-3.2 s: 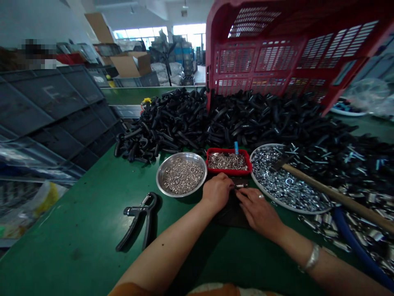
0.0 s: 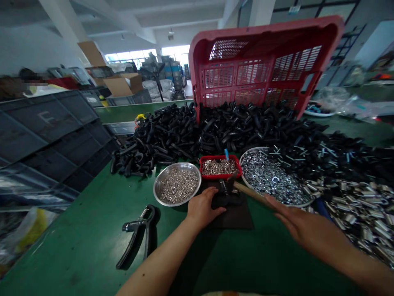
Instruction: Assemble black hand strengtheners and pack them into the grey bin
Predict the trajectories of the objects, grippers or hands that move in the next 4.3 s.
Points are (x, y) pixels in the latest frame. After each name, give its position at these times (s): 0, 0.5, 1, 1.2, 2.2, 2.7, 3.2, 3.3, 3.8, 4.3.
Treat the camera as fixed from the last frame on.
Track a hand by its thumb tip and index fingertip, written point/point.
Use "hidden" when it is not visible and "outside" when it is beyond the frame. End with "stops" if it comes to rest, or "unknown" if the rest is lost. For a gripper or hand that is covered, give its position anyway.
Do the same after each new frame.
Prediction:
black hand strengthener: (223, 198) (220, 208) (132, 232) (168, 212) stops
wooden-handled hammer: (268, 203) (277, 188) (304, 164) (327, 176) stops
black plastic strengthener handle: hidden hidden hidden hidden (243, 185) (242, 192) (253, 184) (266, 183) (267, 177) (247, 198)
steel coil spring: hidden hidden hidden hidden hidden hidden outside outside (305, 189) (266, 190)
left hand: (224, 208)/(218, 189) (219, 221)/(214, 194) (142, 226)/(129, 218) (211, 224)/(208, 214) (243, 176)/(246, 176) (255, 192)/(248, 192) (259, 190)/(258, 189) (265, 188)/(265, 186) (275, 182)/(273, 179) (260, 190)/(255, 189)
right hand: (286, 216)/(271, 196) (294, 202)/(283, 185) (293, 162)/(289, 159) (253, 148)/(249, 148) unknown

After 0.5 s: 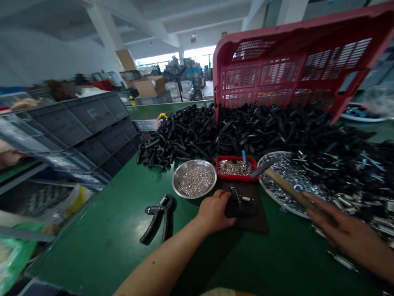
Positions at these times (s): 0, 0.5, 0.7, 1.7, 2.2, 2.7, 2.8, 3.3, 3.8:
black hand strengthener: (235, 205) (155, 216) (189, 201) stops
wooden-handled hammer: (297, 196) (331, 173) (360, 189) stops
black plastic strengthener handle: hidden hidden hidden (258, 187) (257, 195) (269, 189) (283, 188) (286, 182) (262, 202)
steel coil spring: hidden hidden hidden hidden hidden outside outside (330, 199) (283, 195)
left hand: (232, 220)/(228, 193) (161, 214)/(151, 206) (224, 221)/(221, 212) (258, 178)/(262, 180) (271, 197)/(264, 196) (276, 196)/(274, 195) (283, 194)/(282, 192) (294, 189)/(292, 186) (276, 194)/(272, 193)
right hand: (315, 212)/(304, 192) (317, 170)/(312, 165) (271, 152)/(267, 151) unknown

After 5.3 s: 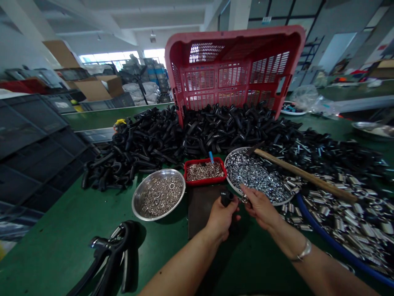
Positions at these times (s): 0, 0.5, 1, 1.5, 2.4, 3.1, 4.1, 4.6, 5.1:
black plastic strengthener handle: (227, 207) (227, 206) (235, 208) (230, 220) (222, 225) (221, 221) (220, 223) (222, 225) (218, 214)
steel coil spring: (244, 199) (245, 201) (247, 199) (237, 186) (235, 198) (235, 199) (233, 199) (235, 201) (219, 191)
left hand: (240, 196)/(235, 198) (240, 195)/(235, 198) (245, 208)/(243, 204) (235, 204)/(232, 205) (231, 214)/(232, 213) (226, 209)/(229, 211) (226, 211)/(229, 214) (228, 204)/(234, 223) (218, 193)/(226, 204)
right hand: (242, 186)/(246, 197) (244, 186)/(246, 198) (243, 183)/(248, 193) (237, 189)/(236, 179) (234, 200)/(234, 193) (236, 203)/(232, 195) (233, 203)/(230, 196) (234, 203)/(236, 201) (274, 178)/(270, 178)

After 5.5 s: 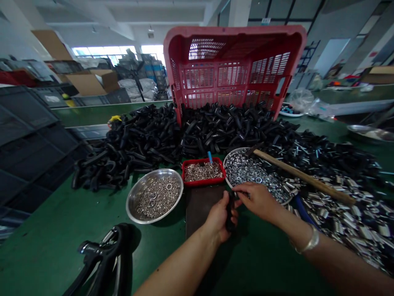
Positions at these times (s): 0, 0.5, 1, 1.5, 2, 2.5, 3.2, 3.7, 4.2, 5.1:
black plastic strengthener handle: (230, 212) (224, 209) (214, 208) (214, 209) (200, 204) (199, 199) (205, 197) (205, 200) (207, 197) (205, 201)
steel coil spring: (232, 192) (220, 190) (212, 189) (210, 189) (203, 183) (201, 178) (201, 181) (201, 184) (204, 181) (223, 198)
adjustment screw with black knob: hidden hidden hidden (228, 183) (205, 204) (204, 197) (213, 186) (214, 188) (214, 192) (216, 206)
left hand: (226, 191)/(234, 198) (223, 189)/(223, 195) (217, 188)/(220, 192) (210, 186)/(218, 194) (189, 195)/(206, 203) (198, 191)/(208, 193) (207, 185)/(209, 189) (208, 183)/(209, 189) (215, 188)/(212, 190) (205, 185)/(201, 178)
right hand: (241, 192)/(232, 191) (230, 194)/(224, 188) (256, 169)/(253, 170) (236, 180)/(231, 173) (215, 222)/(197, 213) (213, 206)/(206, 196) (214, 183)/(218, 194) (216, 185)/(218, 196) (217, 186)/(219, 205) (264, 171)/(265, 169)

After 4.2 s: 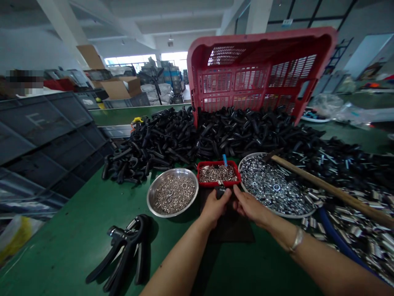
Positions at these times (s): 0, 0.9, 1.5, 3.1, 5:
wooden-handled hammer: (324, 185) (329, 183) (317, 171) (291, 211) (336, 189)
black plastic strengthener handle: (223, 199) (221, 203) (221, 203) (225, 201) (235, 198)
steel coil spring: (220, 183) (239, 202) (239, 202) (239, 203) (239, 184)
adjustment screw with black knob: (231, 195) (232, 209) (232, 209) hidden hidden
left hand: (233, 191)/(228, 193) (221, 187)/(217, 180) (213, 167)/(212, 167) (237, 209)/(226, 188) (241, 201)/(228, 188)
right hand: (235, 189)/(235, 208) (285, 179)/(286, 177) (311, 178)/(319, 174) (293, 228)/(285, 203) (238, 181)/(235, 184)

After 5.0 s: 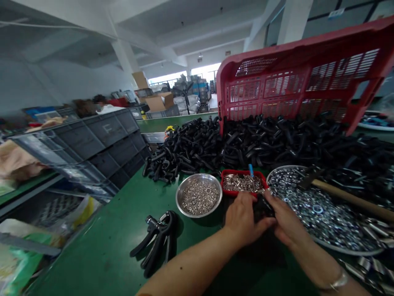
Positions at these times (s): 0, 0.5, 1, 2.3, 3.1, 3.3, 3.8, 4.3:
black plastic strengthener handle: (261, 210) (264, 222) (268, 223) (265, 221) (267, 235) (264, 237) (256, 244) (255, 243)
steel coil spring: (266, 196) (273, 205) (275, 208) (274, 200) (273, 215) (270, 217) (261, 228) (259, 229)
black plastic strengthener handle: hidden hidden (184, 161) (248, 193) (247, 215) (245, 218) (247, 230) (247, 232)
right hand: (265, 192)/(261, 196) (265, 203)/(264, 209) (268, 206)/(266, 212) (265, 201)/(266, 201) (264, 215)/(266, 221) (261, 220)/(263, 224) (253, 231)/(253, 233) (252, 229)/(248, 231)

